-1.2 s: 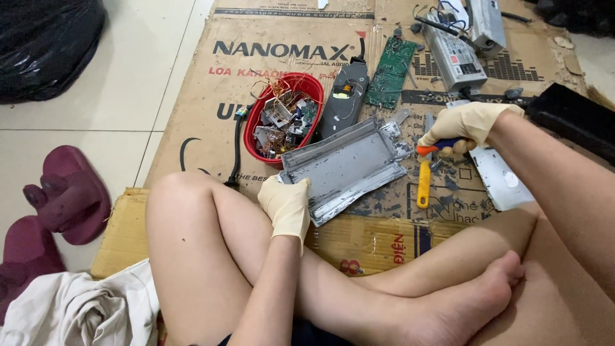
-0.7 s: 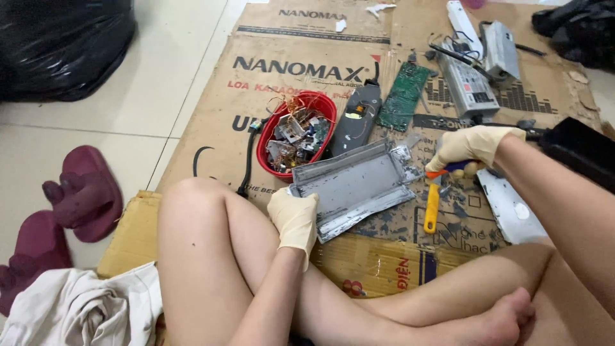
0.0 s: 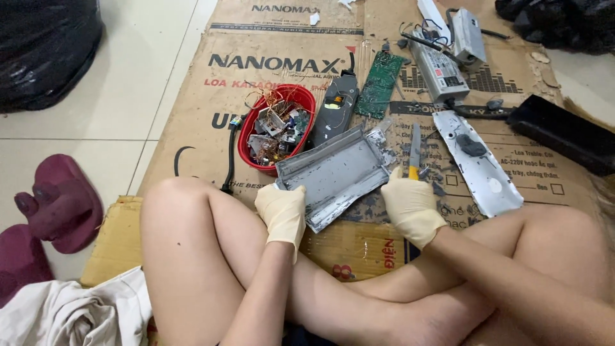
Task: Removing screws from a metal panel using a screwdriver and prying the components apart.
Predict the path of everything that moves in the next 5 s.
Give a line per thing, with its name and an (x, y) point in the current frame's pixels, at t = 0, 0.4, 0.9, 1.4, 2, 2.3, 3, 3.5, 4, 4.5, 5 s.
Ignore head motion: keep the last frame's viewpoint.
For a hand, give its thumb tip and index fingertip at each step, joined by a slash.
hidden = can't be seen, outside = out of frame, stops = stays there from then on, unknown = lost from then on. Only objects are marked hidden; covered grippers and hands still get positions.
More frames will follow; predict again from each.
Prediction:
grey metal casing tray: (334, 175) (335, 174) (335, 175) (340, 174) (349, 172) (345, 157) (399, 83) (476, 109) (470, 101) (507, 107) (499, 117)
orange and blue screwdriver: (396, 180) (398, 178) (399, 172) (411, 170) (428, 187) (468, 167) (481, 277) stops
left hand: (304, 187)/(287, 193) (302, 186)/(289, 192) (301, 188)/(290, 192) (305, 184)/(290, 188) (306, 179)/(289, 183) (297, 169)/(290, 169) (323, 146)/(329, 158) (358, 168)/(368, 180) (388, 193)/(381, 204) (380, 201)/(377, 211) (380, 204)/(378, 208)
right hand: (405, 188)/(401, 165) (393, 184)/(402, 184) (412, 179)/(405, 169) (410, 165)/(412, 167) (419, 177)/(422, 174) (455, 161)/(458, 154) (353, 167)/(367, 166) (442, 168)/(439, 167) (459, 173)/(459, 178) (483, 166)/(484, 170) (475, 169)/(482, 174)

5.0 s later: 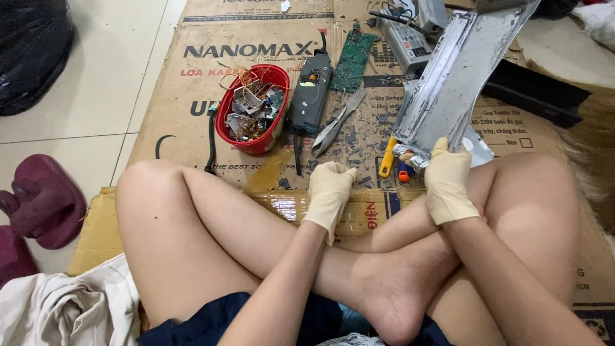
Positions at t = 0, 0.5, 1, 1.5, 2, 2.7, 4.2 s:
grey metal casing tray: (456, 82) (456, 85) (346, 138) (338, 143) stops
white metal cover panel with grey lump: (476, 144) (476, 144) (476, 144) (476, 144) (476, 144) (439, 119) (452, 87)
left hand: (355, 176)/(354, 180) (361, 176)/(353, 182) (301, 115)/(318, 134) (337, 155)/(319, 156) (337, 155)/(317, 158) (343, 151)/(319, 153) (329, 157)/(327, 160)
right hand: (440, 133)/(448, 139) (444, 132)/(452, 138) (378, 164)/(372, 164) (390, 136)/(382, 154) (391, 153)/(396, 153) (426, 141)/(456, 136) (463, 98)/(463, 108)

